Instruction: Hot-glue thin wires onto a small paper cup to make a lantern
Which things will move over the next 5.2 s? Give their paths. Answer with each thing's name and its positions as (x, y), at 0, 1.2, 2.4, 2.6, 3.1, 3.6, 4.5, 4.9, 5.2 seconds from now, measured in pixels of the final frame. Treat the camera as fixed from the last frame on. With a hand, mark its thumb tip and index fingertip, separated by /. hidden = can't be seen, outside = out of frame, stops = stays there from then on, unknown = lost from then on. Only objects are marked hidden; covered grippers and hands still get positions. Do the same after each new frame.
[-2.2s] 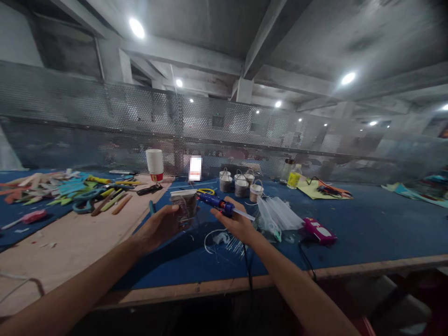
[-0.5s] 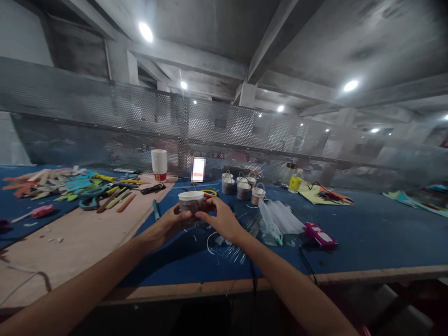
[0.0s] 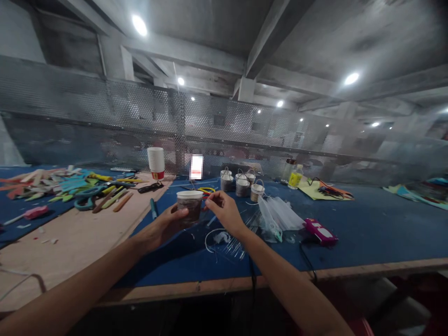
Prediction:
left hand: (192, 208)/(199, 200) (190, 213)/(200, 203) (190, 209)/(202, 206) stops

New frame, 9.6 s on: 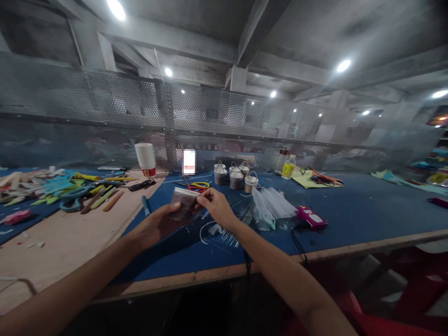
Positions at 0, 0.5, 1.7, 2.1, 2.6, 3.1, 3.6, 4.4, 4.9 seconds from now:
small brown paper cup with white rim: (183, 203) (183, 204) (183, 202) (178, 197) (179, 202) (174, 201) (176, 201) stops
blue hot glue gun: hidden hidden hidden hidden (219, 202) (223, 190) (217, 192) (202, 208) (201, 208)
left hand: (183, 203)/(195, 200) (182, 206)/(190, 200) (184, 202)/(194, 199) (180, 199)/(188, 194) (185, 204)/(186, 201) (183, 200)/(183, 199) (184, 203)/(185, 199) stops
right hand: (196, 197)/(201, 200) (196, 197)/(201, 199) (189, 205)/(191, 207) (202, 197)/(202, 195) (220, 209)/(227, 203) (223, 196)/(226, 193) (211, 200)/(208, 200) (199, 216)/(207, 218) (198, 217)/(206, 216)

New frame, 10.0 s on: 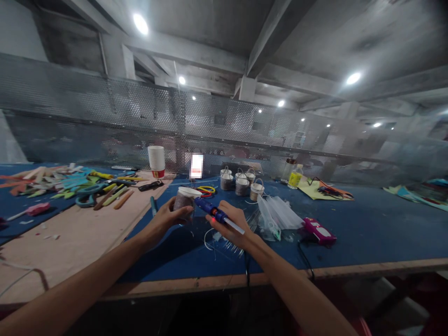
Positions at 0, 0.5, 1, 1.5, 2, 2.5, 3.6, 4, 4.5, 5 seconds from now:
left hand: (195, 205)/(190, 200) (193, 203)/(190, 199) (193, 203)/(192, 201) (191, 202)/(191, 202) (190, 202)/(191, 205) (188, 203)/(193, 203) (183, 203)/(194, 200) (182, 201)/(193, 199) (180, 201)/(191, 201) (178, 201)/(191, 199)

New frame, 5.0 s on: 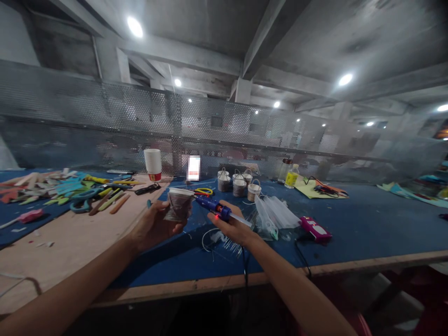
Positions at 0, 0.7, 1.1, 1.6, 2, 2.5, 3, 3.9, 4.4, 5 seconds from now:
small brown paper cup with white rim: (179, 204) (178, 204) (181, 206) (183, 206) (183, 206) (183, 207) (184, 208) (186, 210) (186, 211) (187, 213)
blue hot glue gun: (214, 207) (227, 206) (236, 216) (236, 216) (236, 216) hidden hidden hidden hidden hidden
left hand: (175, 204)/(188, 202) (181, 205)/(186, 205) (184, 204)/(190, 202) (189, 206)/(189, 200) (190, 206)/(188, 200) (190, 206)/(189, 202) (190, 206)/(192, 202) (187, 207)/(195, 206) (184, 208)/(195, 208) (184, 208)/(197, 210)
right hand: (210, 216)/(220, 220) (230, 213)/(235, 207) (217, 208)/(219, 204) (196, 205)/(200, 205) (202, 202)/(202, 204) (205, 200)/(205, 203) (204, 200)/(205, 203) (205, 200)/(205, 203) (203, 201)/(205, 203) (199, 202)/(203, 206)

